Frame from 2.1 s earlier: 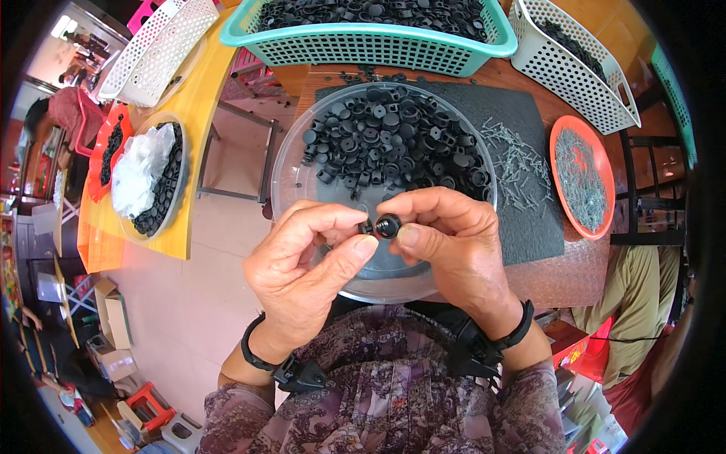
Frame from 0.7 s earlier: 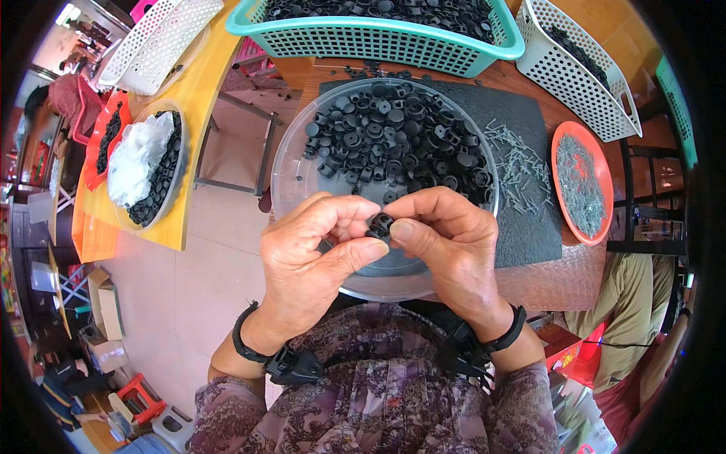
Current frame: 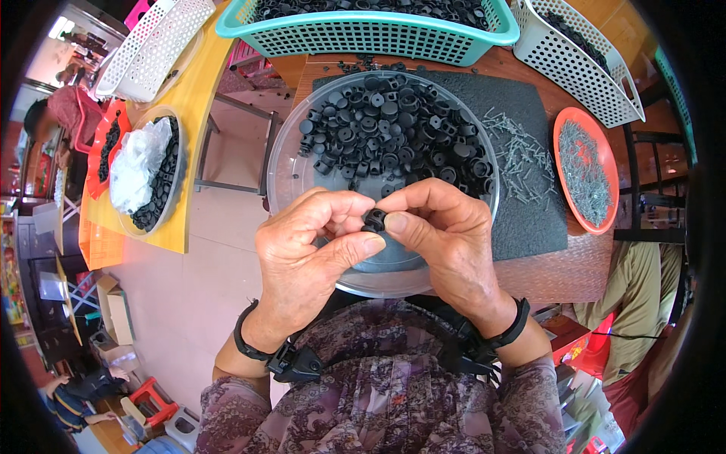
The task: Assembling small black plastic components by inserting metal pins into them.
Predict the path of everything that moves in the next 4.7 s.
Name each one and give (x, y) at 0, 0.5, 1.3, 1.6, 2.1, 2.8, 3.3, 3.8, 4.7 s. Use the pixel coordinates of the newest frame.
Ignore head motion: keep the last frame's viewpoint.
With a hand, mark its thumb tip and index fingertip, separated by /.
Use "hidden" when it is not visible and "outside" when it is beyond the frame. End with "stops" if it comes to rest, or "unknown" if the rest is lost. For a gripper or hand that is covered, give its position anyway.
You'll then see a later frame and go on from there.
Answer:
round black plastic cap: (375, 220) (374, 219) (369, 219) (370, 219) (375, 218) (377, 221) (372, 222) (395, 223) (390, 228)
left hand: (380, 242)/(367, 205) (376, 238)/(361, 197) (377, 239)/(357, 200) (378, 241)/(360, 199) (379, 236)/(368, 204) (392, 236)/(354, 219) (382, 236)/(367, 221) (400, 240)/(387, 207) (406, 250)/(386, 212)
right hand: (390, 220)/(387, 208) (389, 218)/(385, 208) (385, 220)/(378, 206) (386, 221)/(382, 209) (386, 218)/(387, 212) (390, 221)/(386, 211) (377, 233)/(378, 215) (411, 225)/(408, 205) (404, 227)/(407, 218)

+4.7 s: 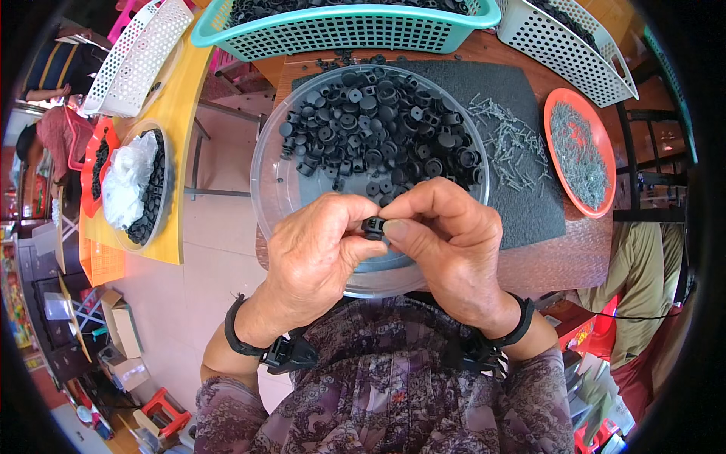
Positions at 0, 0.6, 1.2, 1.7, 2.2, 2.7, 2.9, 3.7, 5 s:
round black plastic cap: (374, 227) (371, 224) (371, 234) (374, 233) (385, 209) (399, 194) hidden hidden hidden
left hand: (393, 249)/(369, 211) (383, 238)/(369, 210) (381, 243)/(363, 222) (383, 246)/(374, 219) (367, 197)/(381, 220) (343, 209)/(359, 206) (295, 193)/(300, 178) (350, 248)/(346, 226) (353, 245)/(345, 223)
right hand: (389, 225)/(391, 217) (369, 257)/(392, 192) (365, 264)/(379, 226) (386, 249)/(375, 206) (385, 233)/(382, 198) (408, 211)/(419, 176) (520, 45)/(518, 33) (526, 137)/(523, 127) (518, 201)/(521, 194)

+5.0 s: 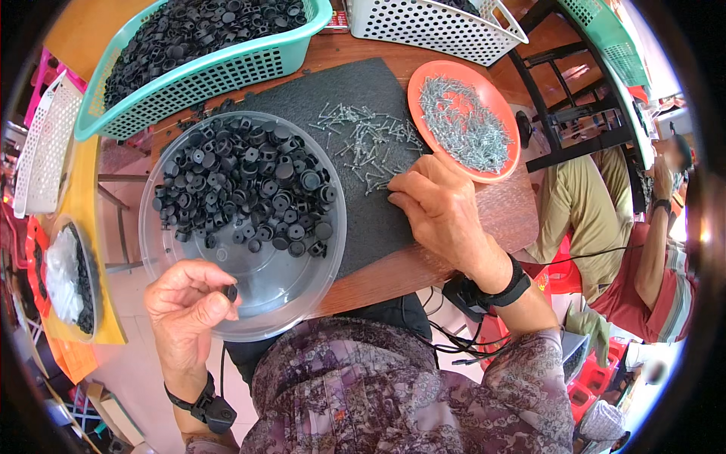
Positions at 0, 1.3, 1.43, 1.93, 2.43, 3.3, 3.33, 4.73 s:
small black plastic insert: (230, 293) (235, 292) (231, 289) (236, 284) (236, 277) (233, 295) (226, 296) (173, 284)
thin metal pin: (383, 188) hidden hidden (240, 279) (243, 271) (238, 293) (233, 294) (179, 276)
left hand: (226, 299)/(221, 278) (215, 295)/(232, 271) (211, 288)/(231, 268) (221, 291)/(234, 264) (224, 284)/(234, 262) (229, 300)/(227, 278) (225, 301)/(223, 280) (171, 291)/(171, 272)
right hand: (401, 197)/(401, 189) (328, 245)/(320, 228) (291, 263)/(278, 248) (251, 286)/(247, 265) (255, 274)/(250, 261) (260, 295)/(245, 286) (261, 295)/(244, 285) (242, 234)/(224, 226)

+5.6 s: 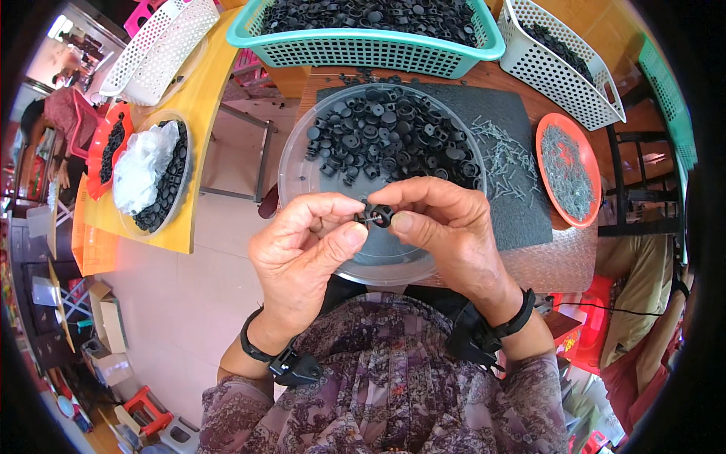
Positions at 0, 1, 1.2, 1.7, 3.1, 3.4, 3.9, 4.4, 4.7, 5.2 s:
round black plastic cap: (382, 216) (372, 214) (372, 213) (372, 215) (377, 222) (380, 223) (378, 227) (391, 220) (424, 178) hidden
left hand: (363, 229)/(349, 205) (366, 229)/(353, 215) (371, 232)/(355, 212) (371, 233)/(357, 214) (384, 241)/(371, 213) (389, 238)/(370, 218) (393, 241)/(366, 225) (401, 235)/(377, 222) (385, 229)/(367, 217) (344, 212)/(341, 197)
right hand: (395, 224)/(380, 197) (385, 221)/(372, 195) (385, 219)/(372, 195) (387, 212)/(375, 199) (389, 222)/(385, 211) (392, 222)/(389, 214) (390, 228)/(390, 225) (397, 224)/(392, 214) (442, 180)/(432, 174) (551, 27)/(555, 29)

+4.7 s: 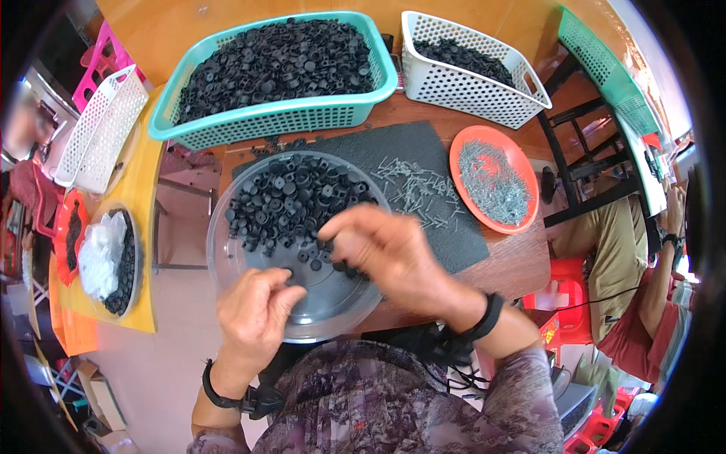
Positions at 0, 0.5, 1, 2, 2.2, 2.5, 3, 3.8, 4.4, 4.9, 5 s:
small black plastic insert: hidden hidden (291, 277) (309, 295) (301, 292) (304, 292) (308, 295) (307, 293) (304, 292) (305, 303) (297, 301)
thin metal pin: hidden hidden hidden hidden hidden (412, 230) (411, 233) (330, 281) (313, 290) (296, 288) (292, 287)
left hand: (302, 292)/(282, 285) (267, 283)/(259, 271) (296, 286)/(289, 275) (305, 297)/(303, 283) (300, 294)/(294, 280) (303, 296)/(297, 283) (307, 297)/(301, 286) (300, 298)/(303, 283) (298, 298)/(300, 283) (304, 306)/(302, 294) (294, 303)/(293, 291)
right hand: (339, 239)/(331, 235) (450, 37)/(456, 37) (395, 144)/(390, 133) (331, 288)/(338, 278) (413, 241)/(412, 233) (431, 231)/(423, 225) (430, 238)/(430, 237) (334, 290)/(331, 274) (323, 293)/(324, 285) (325, 304)/(313, 294) (323, 301)/(309, 287)

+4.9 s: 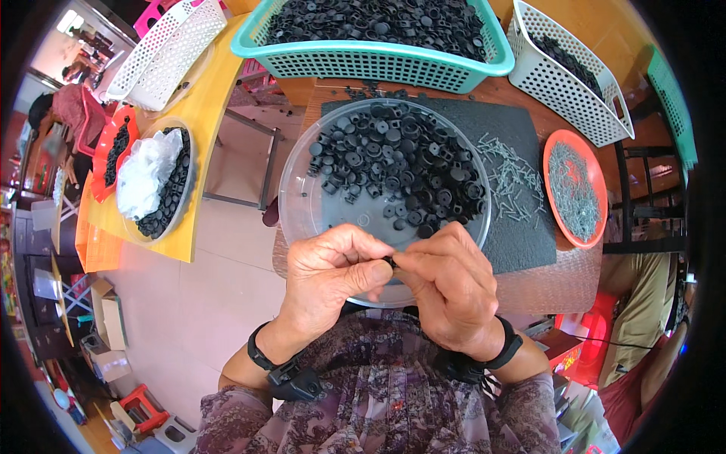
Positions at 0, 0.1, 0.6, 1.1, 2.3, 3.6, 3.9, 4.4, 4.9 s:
small black plastic insert: (388, 262) (379, 257) (350, 235) (340, 224) (352, 228) (365, 234) (366, 235) stops
thin metal pin: (385, 243) (381, 242) (362, 235) (351, 223) (364, 226) hidden hidden hidden hidden
round black plastic cap: hidden hidden hidden (365, 220) (374, 227) (377, 230) (378, 231) (376, 235) (375, 237)
left hand: (387, 265)/(386, 252) (377, 259)/(376, 246) (351, 242)/(344, 226) (333, 226)/(335, 215) (346, 232)/(347, 218) (372, 246)/(356, 228) (374, 249)/(358, 227) (375, 254)/(361, 220) (377, 256)/(363, 220)
right hand: (407, 268)/(406, 254) (405, 264)/(402, 246) (387, 202)/(385, 196) (375, 236)/(373, 206) (384, 242)/(381, 217) (386, 241)/(378, 214) (388, 241)/(379, 216) (388, 238)/(385, 221) (385, 240)/(384, 224)

